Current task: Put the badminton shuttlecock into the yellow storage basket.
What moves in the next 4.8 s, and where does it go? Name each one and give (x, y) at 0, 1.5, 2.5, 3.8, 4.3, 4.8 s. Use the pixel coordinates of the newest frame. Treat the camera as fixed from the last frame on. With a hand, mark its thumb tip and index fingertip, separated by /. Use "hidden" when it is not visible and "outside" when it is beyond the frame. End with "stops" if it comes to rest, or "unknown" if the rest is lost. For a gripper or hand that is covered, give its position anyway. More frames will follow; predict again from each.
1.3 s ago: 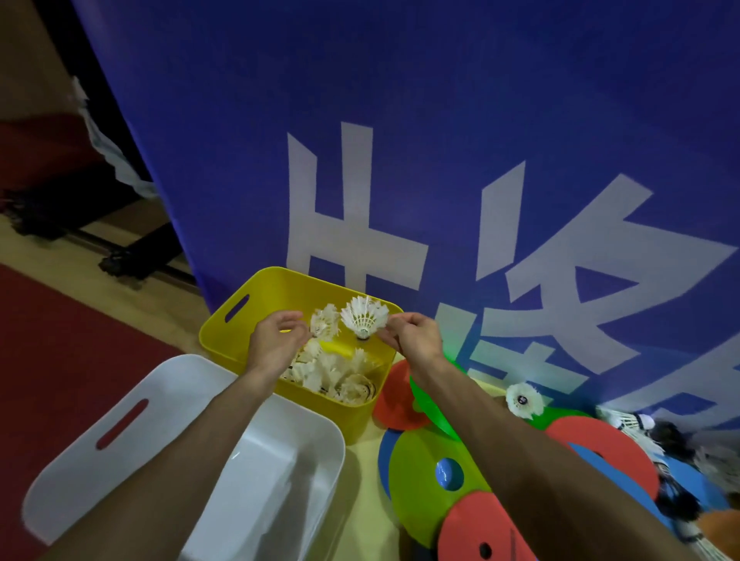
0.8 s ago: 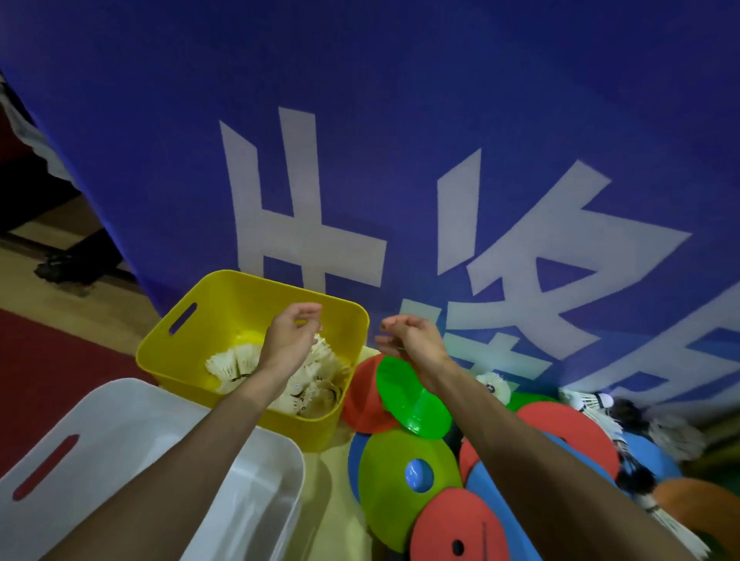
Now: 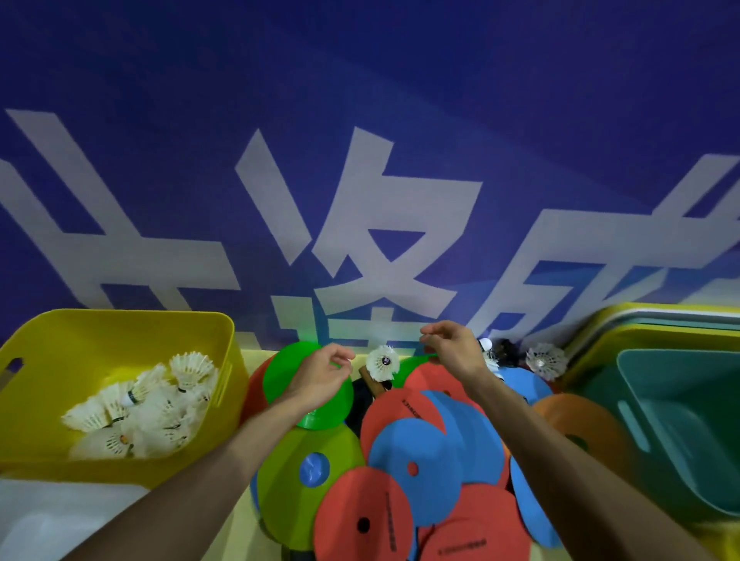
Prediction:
white feather shuttlecock: (383, 362) (345, 363) (152, 385) hidden hidden hidden
white feather shuttlecock: hidden (385, 358) (245, 366) hidden hidden hidden
left hand: (347, 367)/(356, 359) (332, 352)/(334, 351) (130, 385)/(127, 379) (321, 367)/(330, 359) (460, 387)/(468, 381) (484, 363)/(485, 354)
right hand: (426, 340)/(421, 335) (405, 348)/(397, 341) (264, 355)/(261, 356) (381, 360)/(375, 354) (539, 373)/(534, 371) (541, 374)/(529, 365)

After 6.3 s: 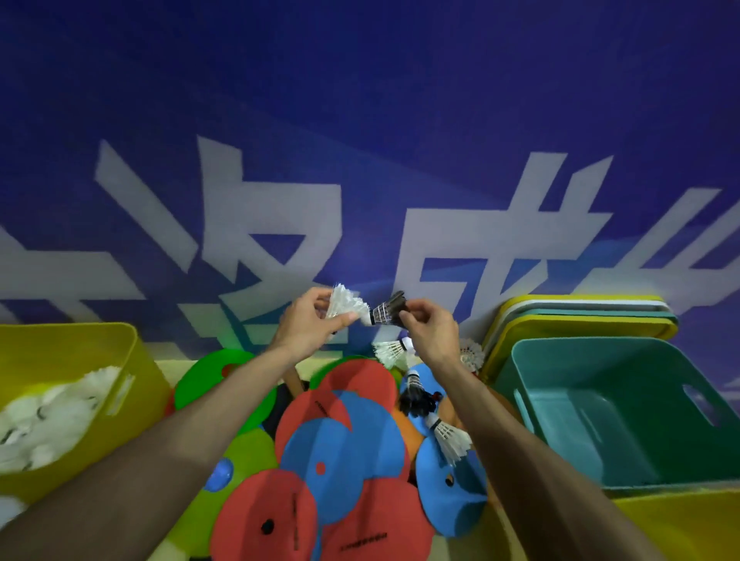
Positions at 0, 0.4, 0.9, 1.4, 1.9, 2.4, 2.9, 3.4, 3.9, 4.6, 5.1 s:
white feather shuttlecock: (347, 304) (178, 321) outside outside hidden hidden hidden hidden hidden hidden hidden
black feather shuttlecock: (388, 310) (268, 319) (131, 353) (68, 384) (32, 425) stops
white feather shuttlecock: (392, 350) (392, 350) (392, 350) (392, 350) (392, 350) (392, 350) (392, 350) (395, 350) (403, 359) (358, 324) (180, 341)
black feather shuttlecock: (416, 396) (416, 396) (416, 396) (416, 396) (416, 396) (416, 396) (416, 396) (417, 373) (438, 359) (412, 333) (247, 339)
left hand: (359, 315)/(342, 295) (189, 325)/(163, 310) (1, 347)/outside outside (49, 348)/(52, 335) (308, 404)/(312, 388) (381, 393)/(389, 387) (391, 357)/(388, 343) (406, 367)/(394, 355) (368, 316)/(359, 329) (163, 328)/(165, 334)
right hand: (404, 312)/(403, 307) (277, 314)/(272, 311) (113, 341)/(103, 338) (54, 358)/(48, 357) (142, 348)/(128, 348) (362, 386)/(353, 376) (425, 396)/(429, 377) (423, 359)/(418, 359) (455, 354)/(449, 353) (428, 325)/(426, 329) (267, 331)/(263, 332)

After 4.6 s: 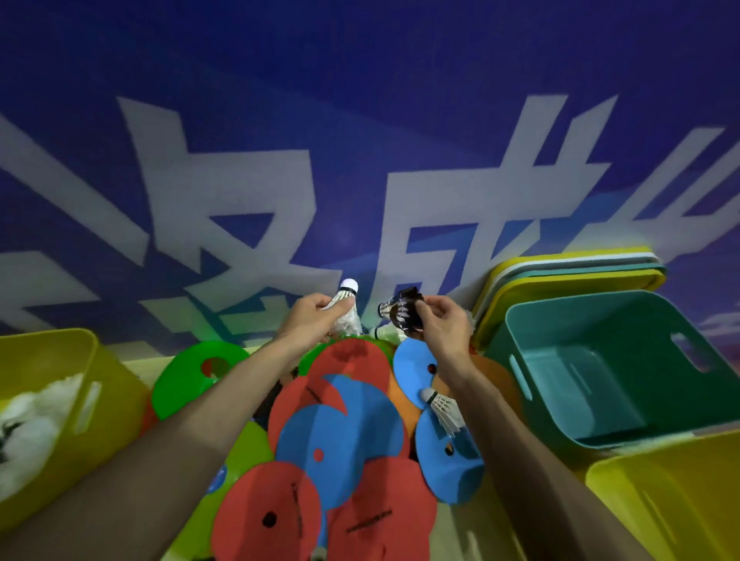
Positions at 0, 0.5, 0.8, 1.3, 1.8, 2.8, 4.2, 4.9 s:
white feather shuttlecock: (343, 304) (139, 348) outside outside hidden hidden hidden hidden
black feather shuttlecock: (402, 310) (240, 327) (106, 351) outside stops
white feather shuttlecock: (443, 409) (443, 409) (443, 409) (443, 409) (443, 409) (443, 409) (428, 324) (433, 304)
white feather shuttlecock: (387, 334) (387, 334) (387, 334) (387, 334) (387, 334) (387, 334) (400, 334) (391, 312)
left hand: (354, 296)/(345, 310) (116, 337)/(121, 342) outside outside (36, 380)/(45, 369) (404, 391)/(416, 381) (403, 349)/(395, 333) (394, 325)/(381, 306)
right hand: (419, 300)/(416, 303) (243, 325)/(238, 327) (96, 349)/(90, 347) (18, 380)/(12, 380) (133, 350)/(124, 353) (457, 409)/(462, 395) (439, 327)/(440, 315) (447, 306)/(452, 294)

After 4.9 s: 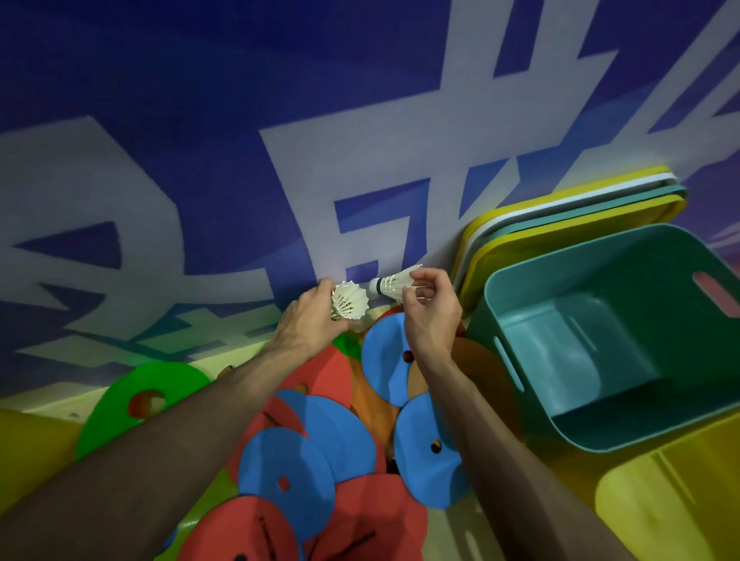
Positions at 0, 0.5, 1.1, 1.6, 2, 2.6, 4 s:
white feather shuttlecock: (395, 285) (295, 302) outside outside hidden hidden hidden
white feather shuttlecock: (348, 301) (200, 313) outside outside hidden hidden hidden
left hand: (352, 317)/(334, 296) (219, 336)/(189, 315) outside outside outside (221, 409)/(225, 394) (313, 327)/(323, 318)
right hand: (411, 287)/(413, 273) (303, 307)/(302, 287) outside outside outside (346, 341)/(335, 340) (388, 300)/(414, 296)

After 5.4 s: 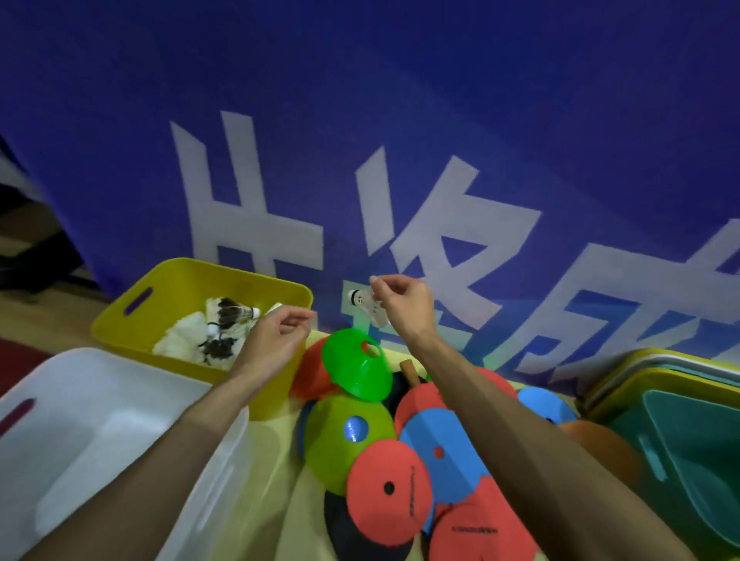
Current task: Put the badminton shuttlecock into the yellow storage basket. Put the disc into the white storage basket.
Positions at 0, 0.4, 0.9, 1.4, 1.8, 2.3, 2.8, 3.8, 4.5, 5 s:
white feather shuttlecock: (369, 303) (239, 340) hidden hidden hidden hidden hidden hidden hidden hidden
flat red disc: (388, 489) (388, 489) (388, 489) (388, 489) (388, 489) (388, 489) (386, 493) (360, 408) (158, 361) (137, 457)
flat red disc: (478, 541) (478, 541) (478, 541) (478, 541) (478, 541) (478, 541) outside (420, 448) (205, 353) (174, 460)
left hand: (309, 326)/(317, 316) (207, 357)/(216, 345) (284, 371)/(293, 362) (389, 447)/(399, 440) (400, 489)/(400, 475) (378, 508)/(356, 483) (367, 487)/(363, 485) (365, 399)/(356, 392) (52, 362)/(52, 362) (42, 454)/(52, 442)
right hand: (373, 278)/(370, 284) (242, 321)/(242, 311) (339, 338)/(335, 331) (459, 402)/(452, 394) (502, 480)/(490, 471) (484, 546)/(489, 501) (493, 550)/(500, 525) (438, 421)/(433, 413) (209, 315)/(209, 316) (165, 429)/(154, 429)

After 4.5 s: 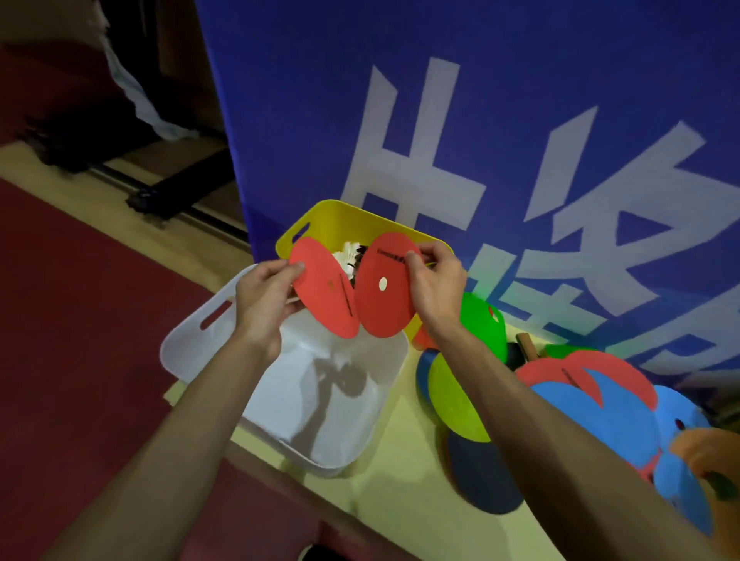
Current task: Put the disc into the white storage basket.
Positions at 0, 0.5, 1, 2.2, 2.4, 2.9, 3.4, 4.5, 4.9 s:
flat red disc: (326, 287) (284, 365) (247, 378) stops
flat red disc: (384, 285) (330, 372) (325, 397) (325, 397) (325, 397) (325, 397) (325, 397) (325, 397) hidden
flat blue disc: (572, 419) (572, 419) (572, 419) (572, 419) (570, 425) (580, 427) (582, 416) (575, 379) (507, 290)
flat red disc: (621, 493) (621, 493) (621, 493) (621, 493) (622, 508) (624, 512) (639, 512) (640, 468) (578, 369)
left hand: (302, 265)/(302, 264) (263, 339)/(269, 332) (358, 317)/(370, 310) (559, 450)/(533, 433) (567, 444)/(535, 432) (569, 446)/(563, 440) (559, 430)/(562, 429) (557, 386)/(547, 375) (483, 284)/(477, 274)
right hand: (411, 249)/(408, 250) (345, 342)/(335, 340) (420, 330)/(410, 323) (654, 490)/(650, 480) (647, 487)/(650, 481) (652, 498)/(636, 483) (671, 489)/(652, 473) (652, 441)/(638, 428) (596, 348)/(586, 337)

